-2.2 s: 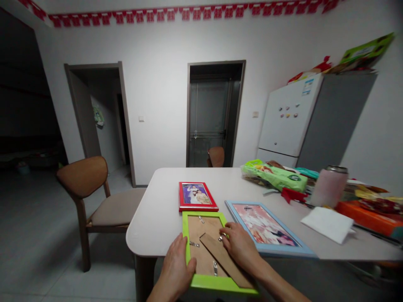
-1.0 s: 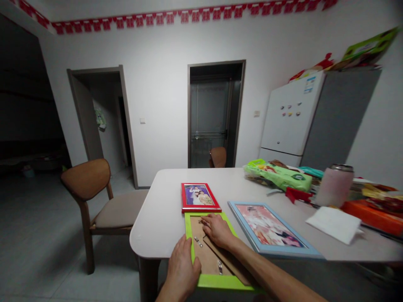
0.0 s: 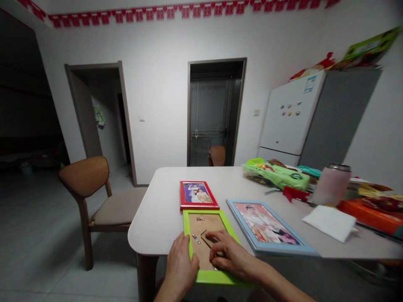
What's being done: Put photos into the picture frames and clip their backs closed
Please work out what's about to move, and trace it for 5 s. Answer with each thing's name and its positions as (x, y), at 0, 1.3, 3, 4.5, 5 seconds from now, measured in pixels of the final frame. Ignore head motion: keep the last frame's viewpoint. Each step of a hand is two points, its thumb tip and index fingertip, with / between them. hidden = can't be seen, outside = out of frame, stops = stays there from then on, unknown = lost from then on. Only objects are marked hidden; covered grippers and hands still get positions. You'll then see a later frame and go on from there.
brown backing board with stand: (211, 243) (173, 231) (159, 240) stops
photo of woman in yellow dress: hidden (212, 244) (179, 238) (218, 234) (217, 243)
left hand: (192, 256)/(188, 236) (160, 228)/(164, 229) (161, 247)/(160, 232) (199, 247)/(194, 228) (207, 293)/(205, 252)
right hand: (219, 265)/(212, 263) (210, 234)/(206, 224) (235, 234)/(232, 223) (227, 221)/(219, 218) (224, 224)/(220, 226)

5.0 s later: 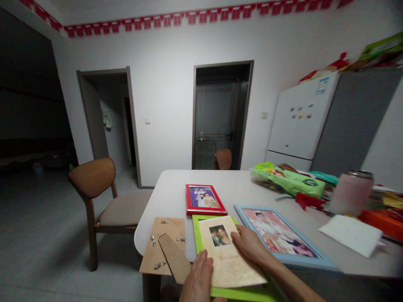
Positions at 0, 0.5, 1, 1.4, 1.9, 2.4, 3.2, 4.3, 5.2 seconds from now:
brown backing board with stand: (166, 246) (166, 244) (173, 237) (224, 250) (221, 249) (220, 248) (222, 248) (217, 248) (224, 248)
left hand: outside/(213, 260) (169, 286)/(174, 249) (162, 265)/(165, 242) (222, 289)/(217, 258) outside/(217, 265) outside/(216, 265) outside/(216, 260) outside/(213, 262) (231, 288)/(230, 264)
right hand: (233, 231)/(228, 233) (213, 239)/(211, 234) (191, 261)/(181, 238) (253, 275)/(237, 256) (240, 248)/(233, 242) (236, 237)/(233, 243) (208, 250)/(209, 255) (214, 233)/(214, 241) unknown

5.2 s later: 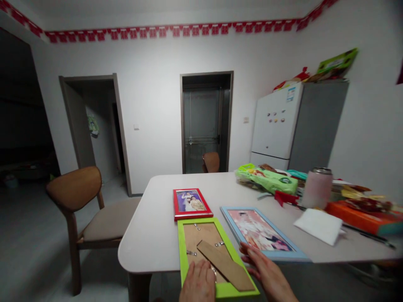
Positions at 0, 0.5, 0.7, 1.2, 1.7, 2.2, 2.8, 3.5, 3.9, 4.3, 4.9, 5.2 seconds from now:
lime green picture frame: (207, 255) (223, 221) (243, 214) (260, 224) stops
photo of woman in yellow dress: hidden (223, 220) (243, 213) (258, 222) (258, 225) stops
red picture frame: (191, 202) (191, 202) (191, 202) (191, 202) (191, 202) (189, 214) (207, 257) (205, 261) (204, 261) (205, 262) (207, 262) (204, 259)
purple wedding photo: (191, 201) (191, 201) (191, 201) (191, 201) (191, 201) (190, 213) hidden hidden hidden hidden hidden hidden
left hand: (215, 294)/(215, 269) (240, 244)/(224, 227) (234, 227)/(228, 217) (247, 236)/(240, 227) (220, 236)/(213, 227) (184, 220)/(184, 217) (229, 299)/(237, 273) (191, 278)/(182, 244) (188, 278)/(179, 243) (190, 278)/(180, 245) (189, 274)/(182, 244) (189, 273)/(183, 245)

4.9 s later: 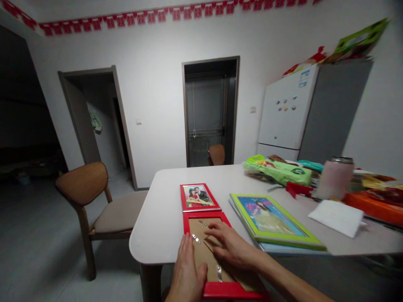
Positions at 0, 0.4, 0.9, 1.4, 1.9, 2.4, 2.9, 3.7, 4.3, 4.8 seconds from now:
red picture frame: (217, 253) (215, 251) (216, 250) (221, 249) (218, 248) (222, 241) (216, 249) (214, 250) stops
brown backing board with stand: (217, 251) (215, 249) (212, 240) (178, 233) (168, 244) (163, 245) stops
purple wedding photo: hidden hidden hidden (217, 245) (217, 245) (212, 229) (181, 244) (185, 244) (189, 228) (223, 243)
left hand: (200, 266)/(191, 237) (200, 265)/(192, 237) (199, 251)/(192, 230) (165, 230)/(165, 229) (152, 240)/(148, 223) (235, 266)/(231, 233) (165, 252)/(162, 237) (178, 267)/(178, 245) (179, 232)/(182, 223) (201, 269)/(194, 242)
right hand: (216, 248)/(204, 232) (221, 267)/(212, 260) (221, 245)/(211, 229) (224, 237)/(218, 226) (238, 241)/(232, 224) (227, 224)/(229, 203) (235, 237)/(228, 229) (202, 238)/(197, 230) (204, 222)/(200, 219) (229, 226)/(218, 219)

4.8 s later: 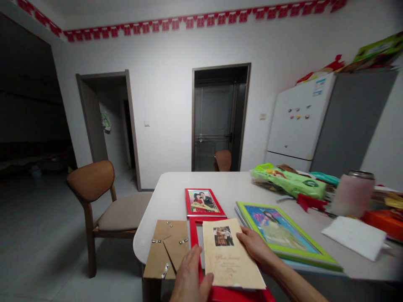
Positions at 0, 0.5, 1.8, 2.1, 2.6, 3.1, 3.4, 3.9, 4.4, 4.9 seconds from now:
brown backing board with stand: (168, 248) (168, 248) (210, 252) (218, 253) stops
purple wedding photo: (229, 253) (220, 250) (224, 236) hidden hidden hidden hidden hidden hidden hidden
left hand: (206, 276)/(200, 248) (212, 298)/(207, 256) (209, 292)/(209, 255) (223, 292)/(218, 260) (217, 298)/(204, 258) (219, 301)/(206, 263) outside/(205, 264) outside/(206, 265) outside/(208, 269) outside/(210, 269)
right hand: (236, 235)/(224, 227) (225, 232)/(222, 228) (233, 272)/(217, 252) (239, 272)/(225, 258) (229, 247)/(224, 243) (229, 245)/(228, 249) (226, 274)/(218, 273) (224, 284)/(215, 278) (202, 249)/(197, 248) (203, 253)/(196, 248)

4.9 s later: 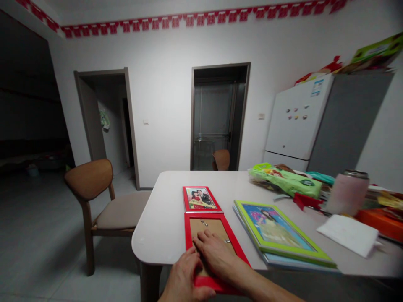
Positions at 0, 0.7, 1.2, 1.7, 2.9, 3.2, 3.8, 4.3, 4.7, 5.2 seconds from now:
red picture frame: (216, 252) (216, 253) (216, 252) (217, 254) (275, 223) (280, 222) stops
small red frame with couple photo: (201, 200) (201, 200) (201, 200) (201, 200) (201, 200) (202, 199) (200, 226) (200, 229) (191, 232) (204, 245)
left hand: (214, 300)/(207, 267) (213, 301)/(205, 274) outside/(205, 264) (224, 283)/(229, 267) (257, 230)/(253, 217) (213, 216)/(206, 204) (214, 265)/(208, 238) (220, 250)/(222, 230) (183, 233)/(169, 216) (188, 272)/(182, 252)
right hand: (201, 251)/(194, 246) (201, 243)/(197, 242) (205, 219)/(207, 221) (234, 222)/(231, 226) (292, 218)/(289, 214) (244, 209)/(239, 201) (229, 244)/(225, 230) (234, 242)/(227, 227) (207, 262)/(203, 237) (220, 272)/(215, 250)

